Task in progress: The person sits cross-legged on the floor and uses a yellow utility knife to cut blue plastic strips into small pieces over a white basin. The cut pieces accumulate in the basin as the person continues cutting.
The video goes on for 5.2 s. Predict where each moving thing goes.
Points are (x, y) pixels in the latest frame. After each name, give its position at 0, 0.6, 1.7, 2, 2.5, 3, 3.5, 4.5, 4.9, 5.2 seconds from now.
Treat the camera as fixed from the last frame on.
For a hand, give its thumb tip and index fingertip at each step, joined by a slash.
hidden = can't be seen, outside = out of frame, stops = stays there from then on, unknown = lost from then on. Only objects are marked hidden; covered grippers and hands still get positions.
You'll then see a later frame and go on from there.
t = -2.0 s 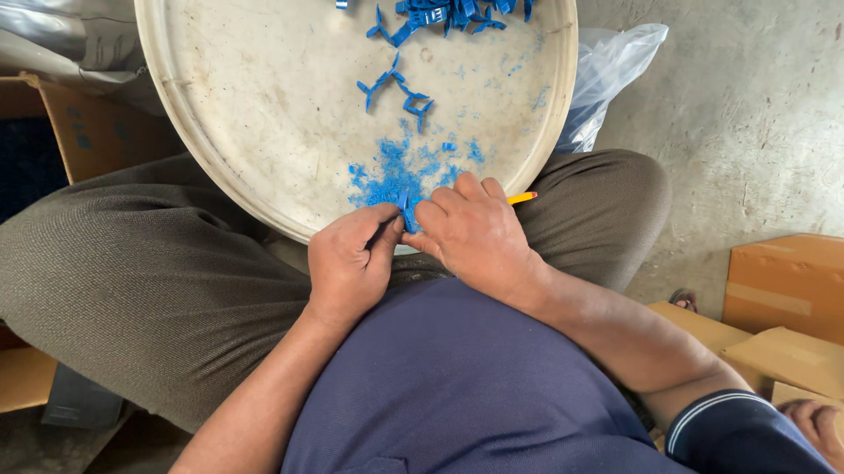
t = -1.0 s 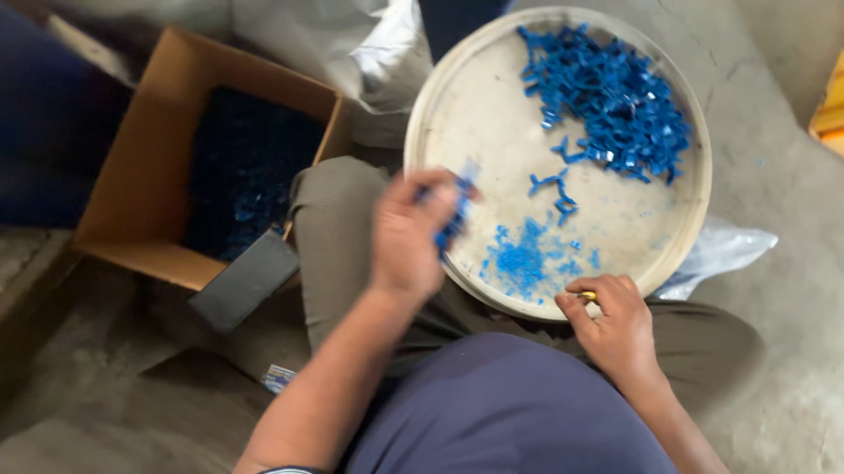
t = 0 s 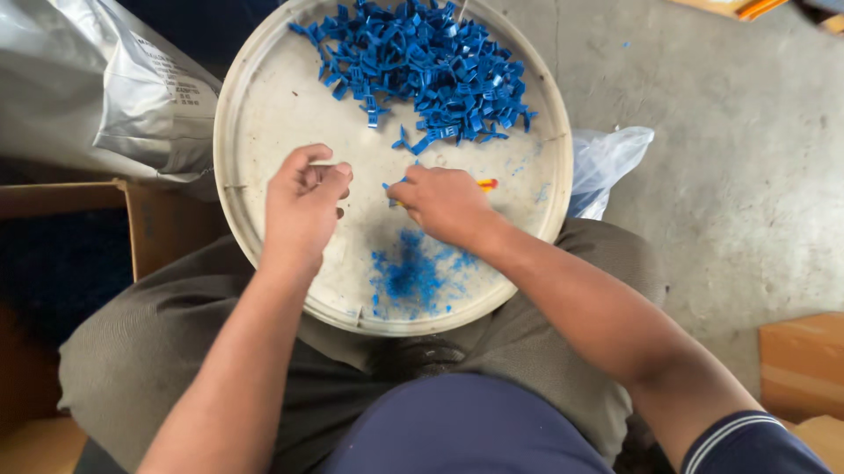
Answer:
yellow utility knife: (480, 184) (442, 193) (423, 225) (421, 229) (429, 218) (436, 224) (439, 230) (446, 200) (435, 214) (436, 223)
blue three-pronged plastic piece: (392, 192) (405, 207) (407, 233) (410, 233) (416, 229) (425, 228) (427, 222) (417, 201) (425, 209) (425, 211)
left hand: (351, 165)/(341, 146) (401, 221)/(392, 195) (389, 229)/(396, 239) (392, 228)/(399, 240) (398, 225)/(410, 235) (410, 225)/(419, 236) (410, 219)/(420, 229) (405, 205)/(413, 202) (412, 215)/(418, 210) (413, 216)/(418, 211)
right hand: (413, 214)/(400, 205) (412, 201)/(412, 195) (394, 253)/(425, 225) (395, 255)/(428, 233) (401, 253)/(435, 231) (404, 252)/(441, 234) (409, 239)/(443, 232) (427, 231)/(435, 201) (409, 242)/(439, 216) (409, 243)/(442, 227)

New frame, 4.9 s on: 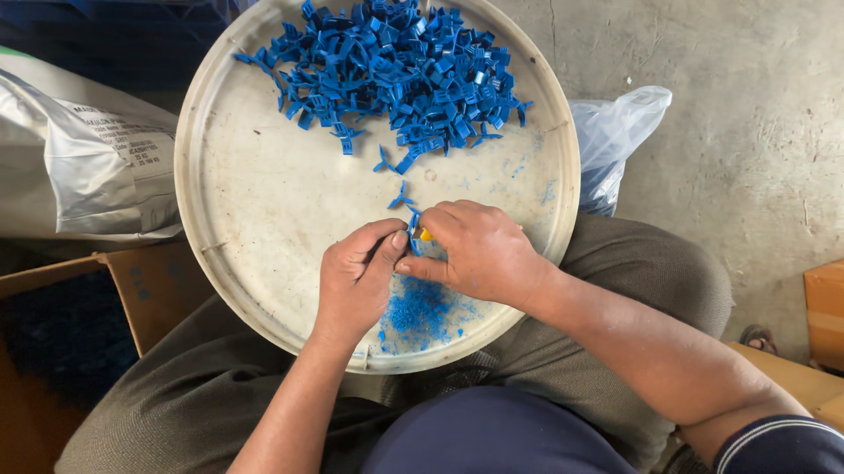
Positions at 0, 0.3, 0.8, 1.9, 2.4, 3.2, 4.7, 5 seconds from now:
yellow utility knife: (427, 234) (430, 242) (466, 220) (478, 221) (474, 214) (486, 218) (436, 230) (440, 241)
blue three-pronged plastic piece: (414, 233) (414, 235) (407, 229) (405, 234) (410, 232) (404, 233) (425, 245) (432, 251)
left hand: (402, 238)/(408, 230) (403, 239)/(408, 231) (399, 236)/(402, 229) (396, 237)/(401, 228) (400, 238)/(401, 230) (403, 241)/(401, 231) (413, 245)/(425, 245) (418, 250)/(432, 256)

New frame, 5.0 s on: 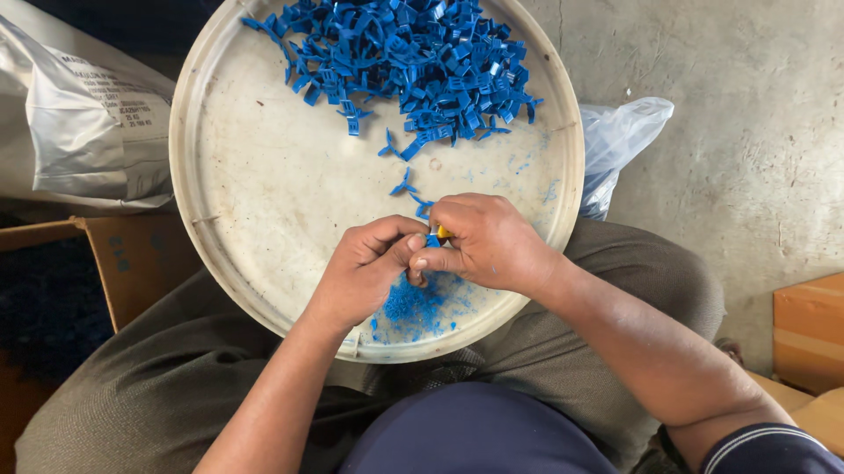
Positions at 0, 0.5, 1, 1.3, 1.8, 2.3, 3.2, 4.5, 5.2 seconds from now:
yellow utility knife: (442, 232) (447, 236) (479, 207) (476, 215) (473, 219) (465, 194) (459, 200) (445, 224) (447, 231)
blue three-pronged plastic piece: (433, 241) (431, 238) (366, 216) (365, 224) (346, 223) (377, 229) hidden hidden hidden
blue three-pronged plastic piece: hidden hidden hidden hidden hidden (422, 206) (420, 223) (435, 239) (437, 239)
left hand: (419, 239)/(432, 246) (418, 236)/(433, 241) (355, 190)/(368, 196) (344, 197)/(369, 167) (324, 189)/(343, 161) (408, 218)/(407, 198) (410, 227)/(412, 226) (423, 237)/(432, 248) (424, 235)/(434, 248)
right hand: (413, 267)/(445, 235) (418, 254)/(458, 232) (448, 221)/(434, 213) (446, 233)/(439, 230) (438, 238)/(438, 225) (431, 210)/(437, 205) (432, 209)/(437, 205) (418, 267)/(457, 235) (417, 267)/(458, 239)

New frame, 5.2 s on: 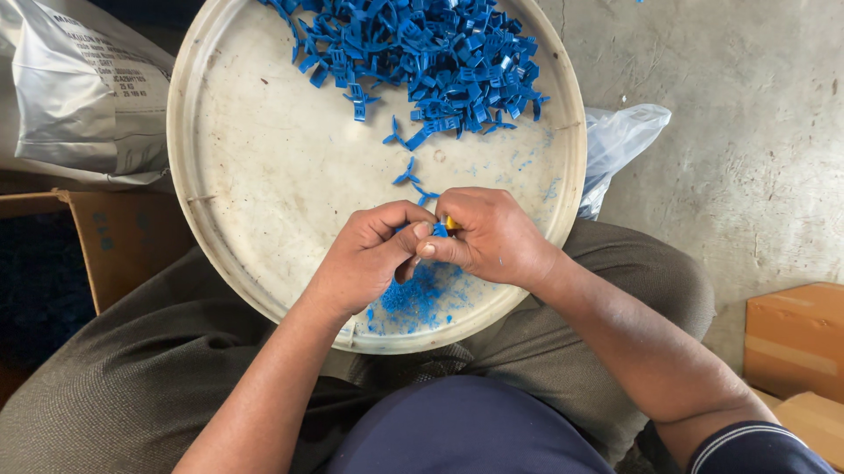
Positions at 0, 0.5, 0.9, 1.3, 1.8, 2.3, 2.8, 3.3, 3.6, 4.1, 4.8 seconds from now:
yellow utility knife: (450, 222) (461, 205) (441, 228) (444, 208) (472, 221) (438, 227) (442, 228) (449, 197) (433, 215) (471, 227) (479, 206)
blue three-pronged plastic piece: (439, 230) (421, 215) (406, 202) (415, 223) (421, 236) (420, 235) (416, 224) (408, 209) (416, 216) (416, 218) (413, 211)
left hand: (426, 226)/(435, 239) (419, 218)/(429, 220) (406, 208)/(416, 207) (406, 221)/(416, 228) (408, 225)/(416, 237) (407, 227)/(419, 236) (403, 220)/(416, 225) (398, 211)/(409, 207) (407, 218)/(412, 213) (406, 216)/(410, 213) (407, 215)/(407, 207)
right hand: (419, 257)/(460, 231) (428, 222)/(448, 219) (419, 239)/(433, 235) (411, 253)/(436, 208) (406, 257)/(451, 233) (402, 258)/(442, 230) (412, 240)/(444, 225) (417, 236)/(431, 198) (404, 253)/(437, 212) (404, 257)/(440, 238) (411, 249)/(442, 220)

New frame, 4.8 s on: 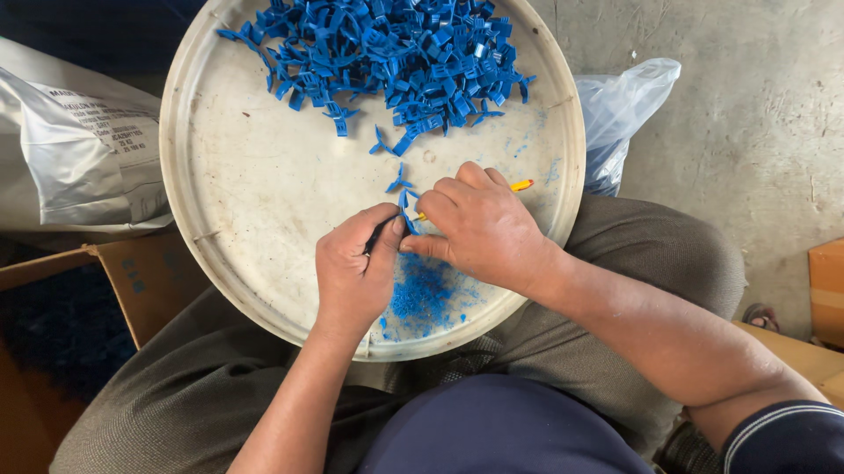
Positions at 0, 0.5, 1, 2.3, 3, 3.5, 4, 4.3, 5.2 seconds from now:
yellow utility knife: (472, 201) (475, 199) (454, 191) (476, 195) (458, 197) (440, 208) (436, 228) (438, 230) (451, 210)
blue three-pronged plastic piece: (406, 216) (407, 219) (399, 206) (345, 246) hidden hidden hidden hidden hidden
blue three-pronged plastic piece: (419, 198) (419, 198) (419, 198) hidden (414, 214) (414, 227) (429, 242) (431, 242) (415, 220)
left hand: (400, 221)/(400, 213) (398, 221)/(399, 215) (385, 213)/(397, 203) (327, 221)/(336, 179) (394, 211)/(409, 196) (407, 228)/(419, 233) (416, 242)/(431, 250) (419, 240)/(432, 250) (412, 224)/(418, 222)
right hand: (410, 254)/(436, 221) (413, 251)/(447, 225) (432, 217)/(438, 192) (442, 213)/(439, 205) (427, 222)/(430, 203) (414, 261)/(424, 215) (415, 274)/(443, 231) (415, 274)/(447, 233) (422, 229)/(435, 228)

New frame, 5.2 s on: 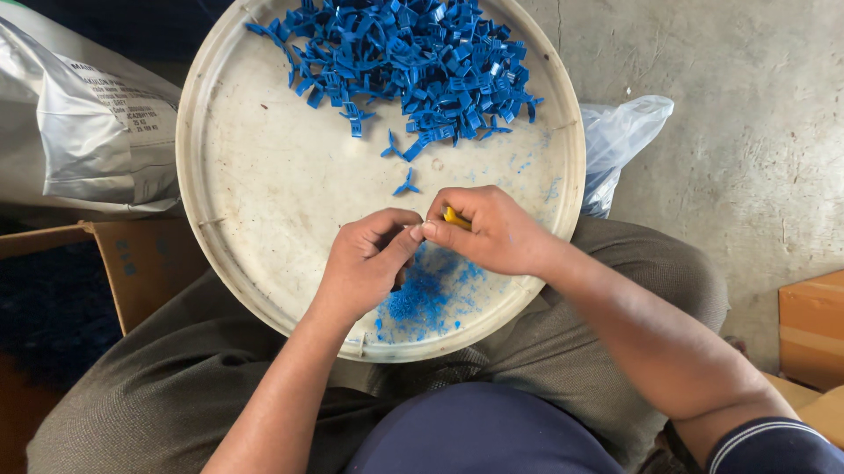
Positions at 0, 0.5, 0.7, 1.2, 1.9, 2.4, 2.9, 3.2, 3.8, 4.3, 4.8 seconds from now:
yellow utility knife: (455, 217) (444, 232) (448, 211) (440, 233) (440, 234) (442, 244) (456, 208) (434, 219) (471, 231) (475, 210) (476, 210)
blue three-pronged plastic piece: (420, 224) (413, 212) (413, 217) (424, 239) (428, 243) (425, 239) (415, 221) (416, 222) (419, 225) (412, 218) (412, 220)
left hand: (416, 228)/(422, 226) (406, 217)/(418, 219) (404, 221)/(414, 224) (413, 237)/(421, 249) (413, 238)/(426, 247) (410, 234)/(422, 240) (397, 219)/(412, 216) (406, 225)/(413, 220) (410, 229)/(415, 224) (404, 225)/(405, 219) (406, 225)/(406, 217)
right hand: (426, 233)/(438, 233) (419, 244)/(427, 244) (418, 253)/(433, 220) (411, 266)/(448, 233) (409, 269)/(452, 244) (412, 259)/(453, 240) (423, 229)/(430, 211) (410, 261)/(436, 214) (408, 260)/(445, 241) (413, 254)/(429, 209) (413, 255)/(438, 223)

